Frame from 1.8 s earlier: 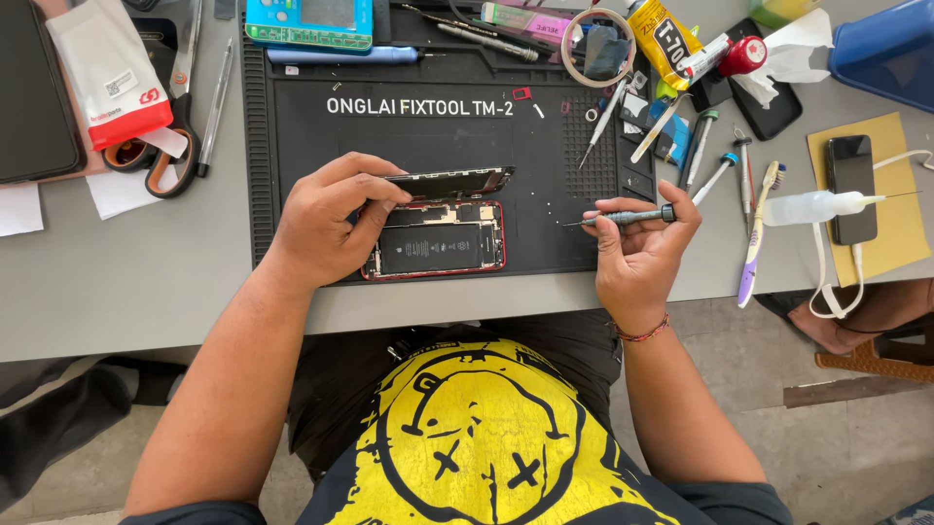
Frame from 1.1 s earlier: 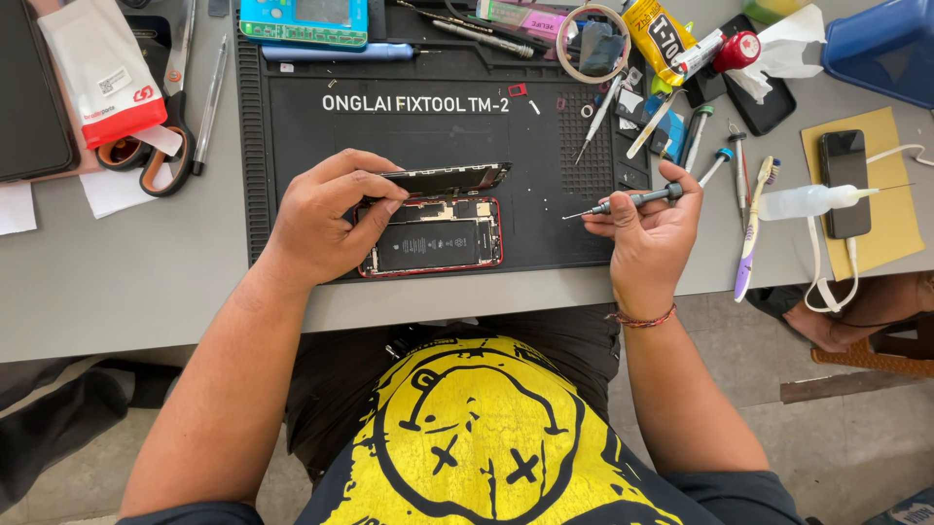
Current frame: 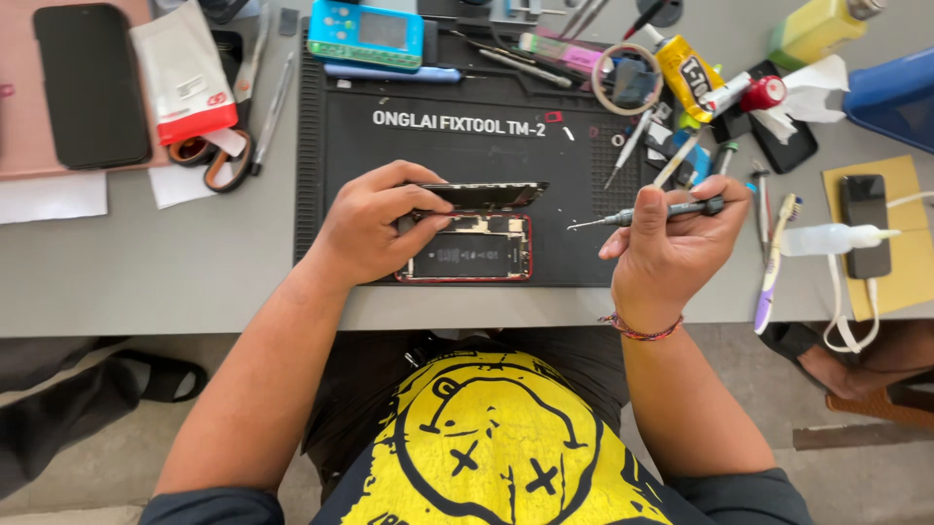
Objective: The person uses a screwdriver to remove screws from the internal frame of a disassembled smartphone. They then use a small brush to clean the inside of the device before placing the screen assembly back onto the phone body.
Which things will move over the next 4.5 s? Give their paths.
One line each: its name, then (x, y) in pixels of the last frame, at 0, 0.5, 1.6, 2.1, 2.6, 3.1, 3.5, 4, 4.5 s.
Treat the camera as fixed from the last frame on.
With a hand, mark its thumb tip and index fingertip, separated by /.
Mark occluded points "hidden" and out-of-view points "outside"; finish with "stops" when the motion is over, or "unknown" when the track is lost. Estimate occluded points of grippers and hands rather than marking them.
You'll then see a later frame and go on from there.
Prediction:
grey precision screwdriver: (657, 213) (533, 199) (520, 204) (517, 206) (531, 205) (527, 218) (516, 219) (509, 221) (519, 215)
right hand: (660, 188)/(700, 196) (543, 191)/(573, 182) (513, 195)/(546, 187) (507, 196)/(545, 190) (528, 199)/(561, 190) (520, 213)/(550, 199) (508, 214)/(538, 198) (501, 218)/(533, 203) (515, 208)/(541, 193)

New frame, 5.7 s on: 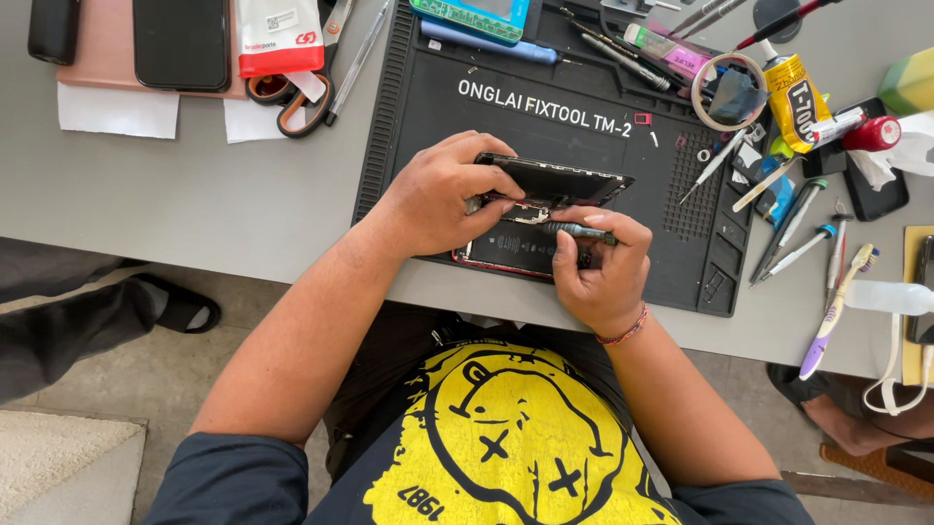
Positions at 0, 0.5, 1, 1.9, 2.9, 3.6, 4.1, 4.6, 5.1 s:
grey precision screwdriver: (574, 229) (576, 225) (583, 216) (599, 209) (617, 237) (547, 223) (610, 219) (575, 251) (560, 253)
left hand: (509, 197)/(513, 196) (509, 196)/(512, 198) (511, 216)/(509, 207) (504, 211)/(501, 211) stops
right hand: (562, 233)/(596, 222) (572, 230)/(603, 218) (587, 218)/(620, 202) (600, 212)/(654, 182) (610, 236)/(653, 196) (548, 251)/(559, 213) (562, 227)/(578, 210) (558, 246)/(558, 250) (551, 250)/(552, 252)

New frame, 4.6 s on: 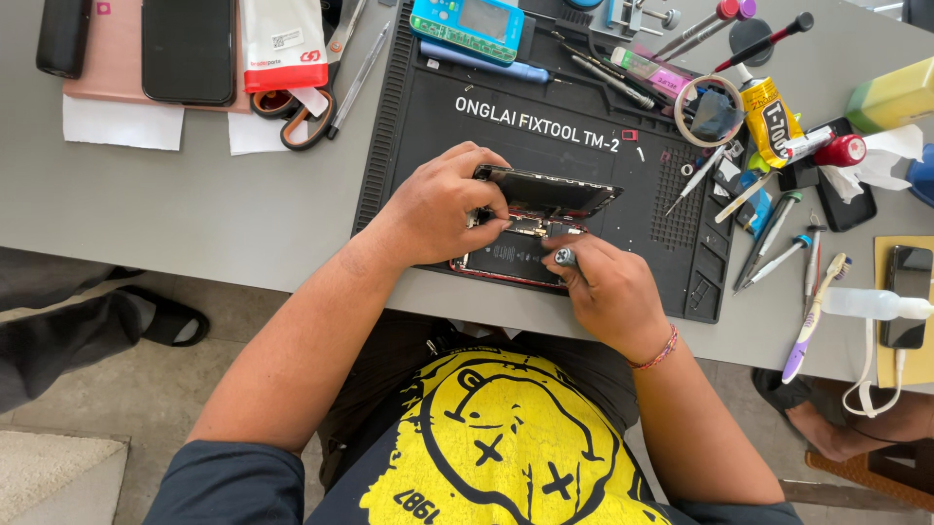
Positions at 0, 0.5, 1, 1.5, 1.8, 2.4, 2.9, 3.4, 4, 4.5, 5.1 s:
grey precision screwdriver: (566, 260) (552, 262) (581, 241) (588, 241) (586, 230) (570, 250) (550, 245) (542, 242) (665, 250) (547, 251) (591, 251)
right hand: (550, 255)/(550, 259) (544, 259)/(545, 261) (559, 247)/(568, 256) (555, 236)/(556, 238) (543, 233)/(551, 223) (563, 240)/(556, 229) (544, 241)/(542, 238) (545, 241)/(540, 236) (646, 232)/(612, 250) (555, 240)/(554, 244) (580, 223)/(579, 231)

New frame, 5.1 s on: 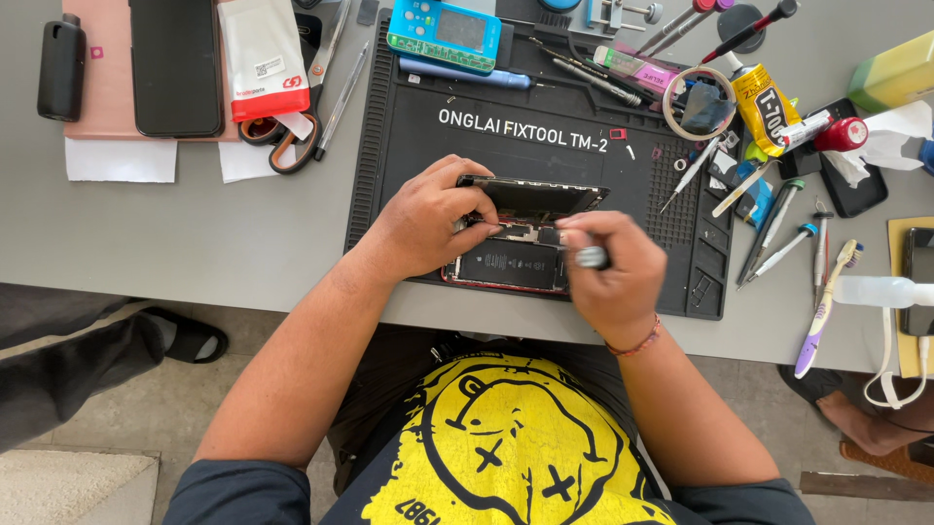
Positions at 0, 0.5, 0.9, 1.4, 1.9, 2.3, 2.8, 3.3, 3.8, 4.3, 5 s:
grey precision screwdriver: (582, 255) (576, 222) (564, 223) (565, 225) (564, 226) (588, 228) (575, 234) (564, 234) (543, 230) (546, 228) (533, 230)
left hand: (489, 222)/(486, 220) (494, 226)/(485, 221) (496, 228)/(485, 223) (497, 229)/(486, 224) (497, 230)/(488, 221) (496, 210)/(515, 167) (501, 233)/(542, 205) (504, 260)/(510, 244) stops
right hand: (569, 228)/(569, 235) (562, 227)/(620, 192) (548, 226)/(597, 198) (547, 227)/(590, 206) (549, 226)/(592, 207) (570, 231)/(627, 209) (558, 235)/(600, 209) (551, 238)/(586, 210) (552, 231)/(538, 191) (535, 238)/(538, 193) (539, 234)/(535, 201)

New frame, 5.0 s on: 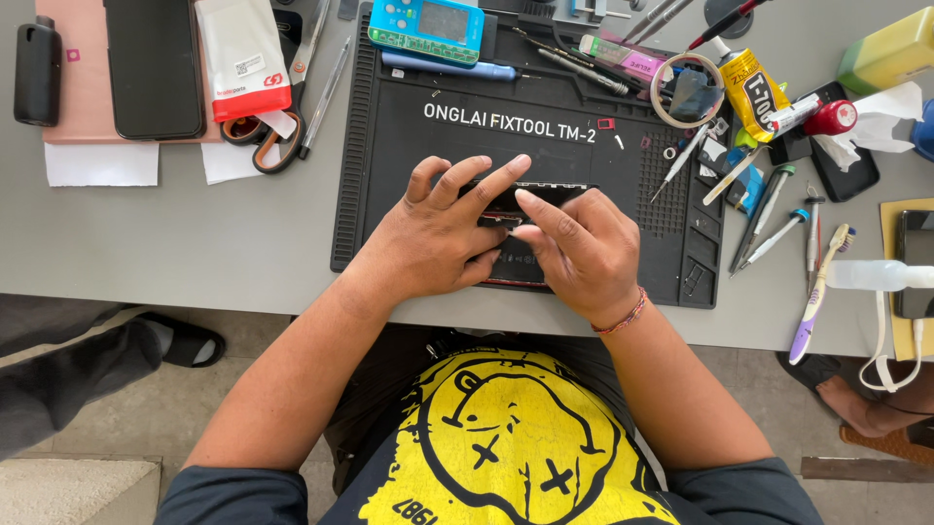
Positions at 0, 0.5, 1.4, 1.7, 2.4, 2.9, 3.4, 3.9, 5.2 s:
grey precision screwdriver: (521, 223) (532, 223) (683, 233) (680, 234) (688, 234) (585, 220) (565, 215) stops
left hand: (495, 253)/(501, 239) (496, 253)/(501, 241) (475, 197)/(492, 209) (472, 198)/(485, 210) (489, 208)/(488, 226) (510, 240)/(502, 234) (512, 242)/(499, 238) (513, 241)/(503, 241) (511, 236)/(501, 231)
right hand: (527, 227)/(522, 194) (528, 224)/(529, 184) (685, 225)/(734, 201) (682, 226)/(728, 201) (702, 226)/(747, 201) (599, 201)/(618, 177) (572, 198)/(594, 179) (576, 204)/(605, 185) (573, 221)/(617, 181)

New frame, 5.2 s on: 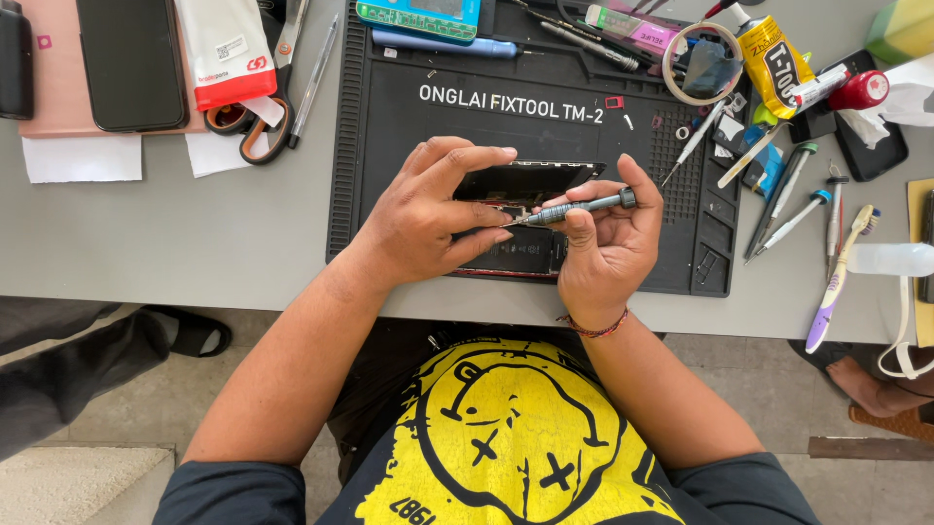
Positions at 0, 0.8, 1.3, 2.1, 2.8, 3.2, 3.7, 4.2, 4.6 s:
grey precision screwdriver: (575, 209) (575, 210) (574, 224) (534, 221) (507, 215) (504, 219) (527, 214) (686, 226) (681, 205)
left hand: (513, 226)/(503, 221) (512, 222)/(501, 219) (470, 206)/(510, 208) (460, 207)/(505, 203) (461, 207)/(495, 189) (462, 204)/(493, 193) (463, 206)/(493, 196) (469, 198)/(491, 198) (471, 196)/(489, 199)
right hand: (579, 208)/(627, 164) (574, 209)/(623, 168) (569, 224)/(629, 193) (529, 226)/(542, 185) (511, 213)/(504, 176) (496, 237)/(499, 187) (531, 210)/(526, 186) (663, 229)/(730, 188) (662, 206)/(722, 176)

